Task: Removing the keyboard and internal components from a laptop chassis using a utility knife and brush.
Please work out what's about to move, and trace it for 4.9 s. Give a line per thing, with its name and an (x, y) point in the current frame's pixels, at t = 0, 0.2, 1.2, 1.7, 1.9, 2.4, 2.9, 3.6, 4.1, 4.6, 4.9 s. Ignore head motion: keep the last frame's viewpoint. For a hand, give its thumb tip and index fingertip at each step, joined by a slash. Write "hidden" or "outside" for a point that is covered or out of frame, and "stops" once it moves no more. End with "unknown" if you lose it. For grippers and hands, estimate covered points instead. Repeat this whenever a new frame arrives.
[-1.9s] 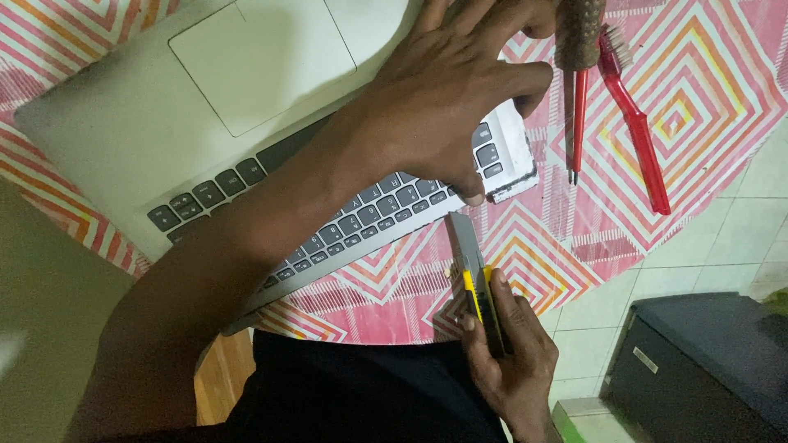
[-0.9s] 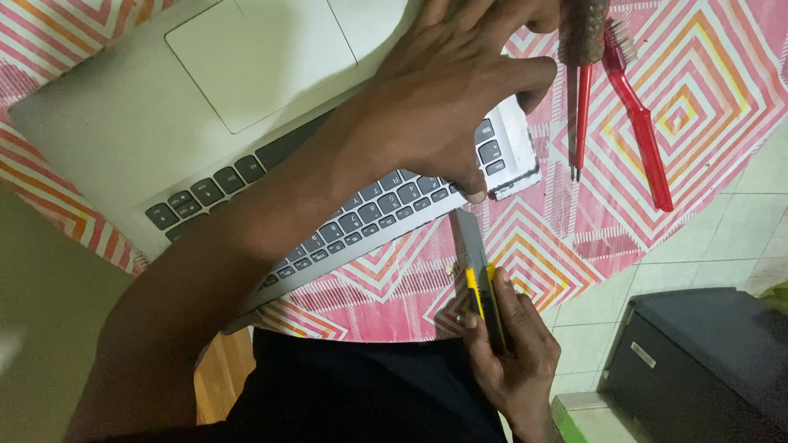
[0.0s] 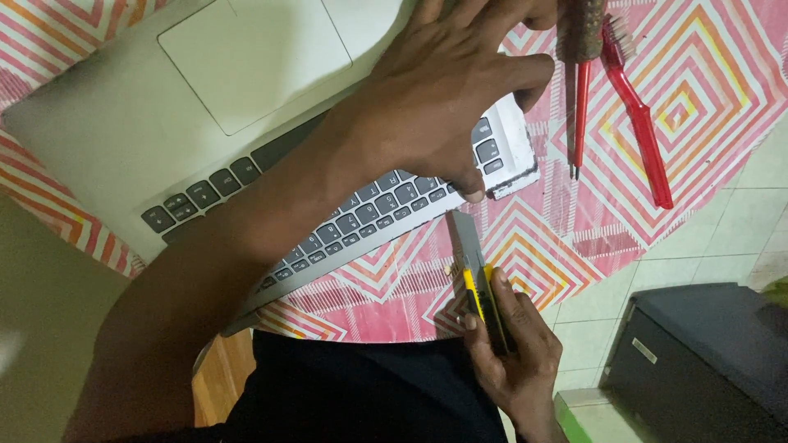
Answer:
yellow and black utility knife: (480, 289) (480, 288) (478, 289) (480, 289) (480, 287) (477, 290) (477, 291) (477, 291) (481, 300) (469, 307) (474, 304)
right hand: (471, 317)/(499, 274) (473, 315)/(500, 271) (470, 318)/(496, 274) (470, 318)/(498, 272) (471, 315)/(498, 272) (468, 317)/(493, 272) (467, 319)/(493, 274) (466, 319)/(492, 273) (478, 330)/(501, 284) (479, 332)/(478, 286) (480, 330)/(482, 285)

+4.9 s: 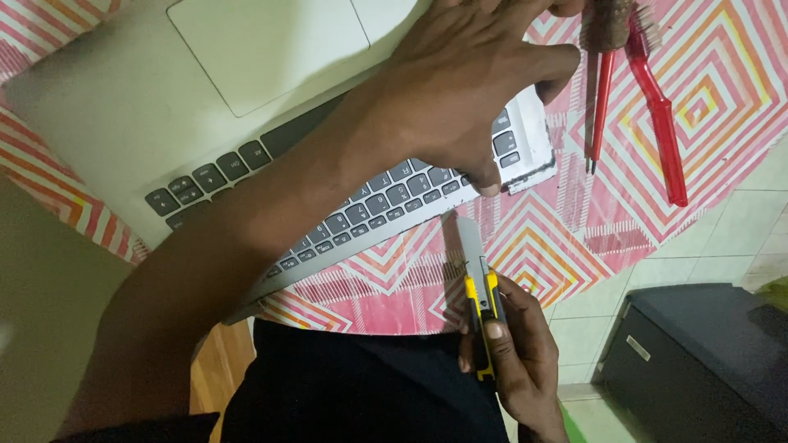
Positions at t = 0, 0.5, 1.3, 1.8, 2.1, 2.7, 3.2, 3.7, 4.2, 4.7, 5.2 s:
silver laptop chassis with keyboard: (308, 112) (322, 159) (328, 180) (331, 178) (332, 177) (333, 175) (334, 175) (334, 173) (334, 169) stops
yellow and black utility knife: (484, 298) (479, 337) (471, 330) (453, 338) (449, 338) (439, 340) (435, 340) (433, 340) (428, 341) (420, 343) (414, 345)
left hand: (483, 186)/(533, 95) (482, 239)/(520, 174) (472, 264)/(512, 198) (474, 269)/(512, 196) (473, 269)/(511, 196) (475, 266)/(514, 196) (469, 268)/(513, 197) (467, 266)/(512, 199) (474, 269)/(512, 194) (474, 264)/(512, 197) (470, 261)/(515, 198)
right hand: (491, 324)/(492, 279) (484, 362)/(495, 313) (470, 355)/(490, 319) (453, 366)/(470, 326) (445, 366)/(465, 326) (439, 368)/(458, 330) (435, 367)/(451, 328) (432, 366)/(450, 329) (427, 368)/(443, 329) (421, 371)/(433, 334) (415, 371)/(426, 332)

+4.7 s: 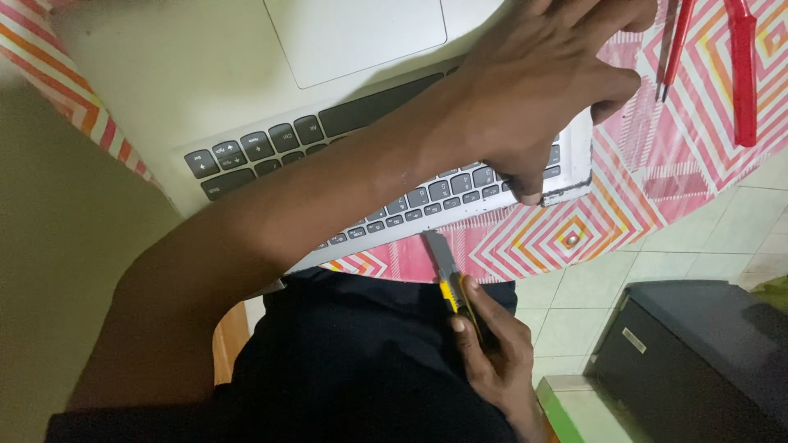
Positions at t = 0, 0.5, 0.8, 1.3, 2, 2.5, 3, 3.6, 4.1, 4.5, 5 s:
silver laptop chassis with keyboard: (379, 92) (380, 90) (383, 87) (385, 86) (390, 81) stops
yellow and black utility knife: (457, 293) (450, 295) (450, 296) (438, 300) (443, 295) (437, 297) (436, 300) (429, 300) (416, 304) (399, 311) (410, 327)
left hand: (523, 203)/(579, 119) (519, 201)/(583, 120) (523, 205)/(579, 119) (517, 201)/(580, 118) (520, 196)/(581, 115) (526, 192)/(586, 113) (524, 195)/(582, 113) (523, 194)/(583, 112) (522, 188)/(585, 115) (523, 194)/(580, 114) (525, 206)/(602, 113)
right hand: (458, 323)/(472, 282) (450, 322)/(463, 281) (451, 324)/(465, 281) (442, 327)/(450, 285) (445, 319)/(458, 279) (440, 325)/(449, 283) (438, 326)/(447, 283) (434, 327)/(439, 286) (424, 330)/(426, 287) (407, 335)/(397, 295) (423, 346)/(413, 313)

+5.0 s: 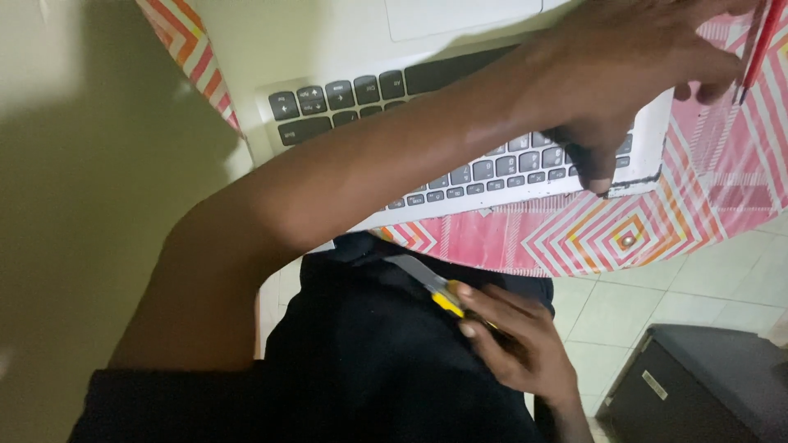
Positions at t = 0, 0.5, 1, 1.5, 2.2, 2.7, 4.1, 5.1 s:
silver laptop chassis with keyboard: (467, 57) (492, 39) (453, 63) (454, 42) (502, 11) stops
yellow and black utility knife: (454, 304) (722, 252) (720, 225) (675, 253) (641, 278) (652, 235) (650, 238) (644, 240)
left hand: (586, 195)/(685, 100) (393, 91)/(369, 35) (301, 209)/(302, 192) (315, 207)/(304, 188) (621, 219)/(627, 215) (717, 103)/(755, 73) (619, 173)/(727, 78) (630, 174)/(725, 77)
right hand: (466, 326)/(460, 289) (700, 270)/(750, 237) (693, 243)/(755, 217) (651, 275)/(697, 237) (631, 301)/(652, 268) (636, 256)/(667, 210) (633, 257)/(661, 207) (628, 260)/(655, 210)

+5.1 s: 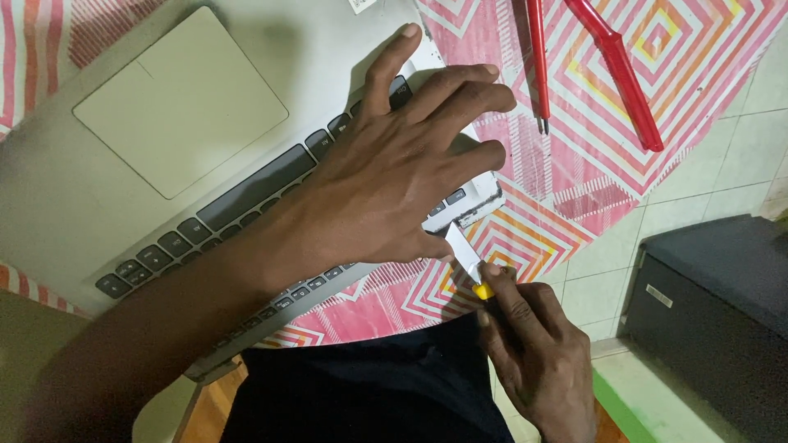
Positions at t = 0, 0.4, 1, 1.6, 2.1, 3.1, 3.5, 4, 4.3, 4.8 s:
silver laptop chassis with keyboard: (250, 177) (250, 176) (251, 175) (250, 175) (249, 176) (250, 175) (250, 175) (245, 179) (253, 197) (249, 194)
yellow and black utility knife: (489, 297) (494, 291) (489, 298) (492, 295) (500, 287) (494, 293) (505, 283) (583, 278) (599, 277) (549, 283)
left hand: (444, 255)/(480, 163) (449, 244)/(484, 159) (444, 257)/(485, 160) (448, 243)/(486, 157) (457, 233)/(488, 155) (445, 237)/(485, 157) (462, 229)/(487, 149) (500, 160)/(485, 159) (452, 221)/(462, 236) (425, 252)/(466, 258)
right hand: (482, 316)/(490, 267) (487, 313)/(495, 261) (484, 317)/(489, 268) (486, 313)/(495, 262) (494, 308)/(506, 256) (487, 312)/(497, 261) (499, 302)/(514, 248) (609, 300)/(574, 274) (570, 279)/(553, 264) (508, 283)/(490, 266)

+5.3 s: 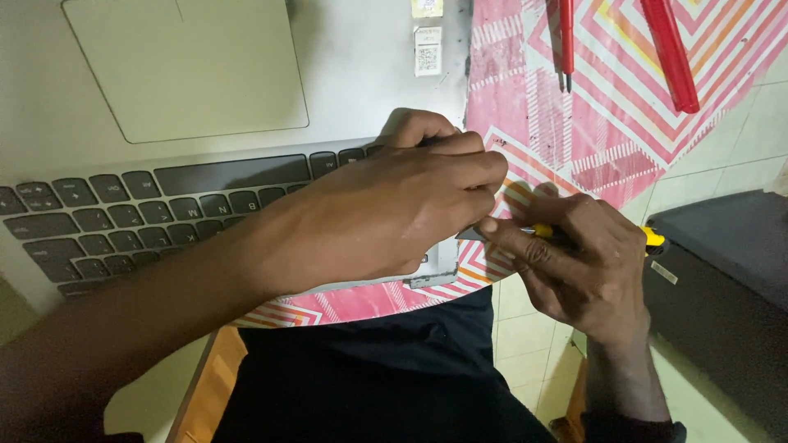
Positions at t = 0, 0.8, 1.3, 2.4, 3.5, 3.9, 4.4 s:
silver laptop chassis with keyboard: (229, 160) (243, 172) stops
yellow and black utility knife: (559, 234) (529, 291) (519, 300) (507, 307) stops
left hand: (448, 210)/(463, 232) (465, 263)/(452, 284) (458, 265)/(447, 288) (449, 272)/(456, 275) (434, 285)/(444, 232) (415, 275)/(435, 272) (420, 247)/(444, 275)
right hand: (521, 238)/(487, 227) (485, 293)/(480, 270) (480, 301)/(473, 279) (468, 305)/(466, 290) (473, 297)/(470, 283) (475, 304)/(468, 285) (476, 306)/(471, 291)

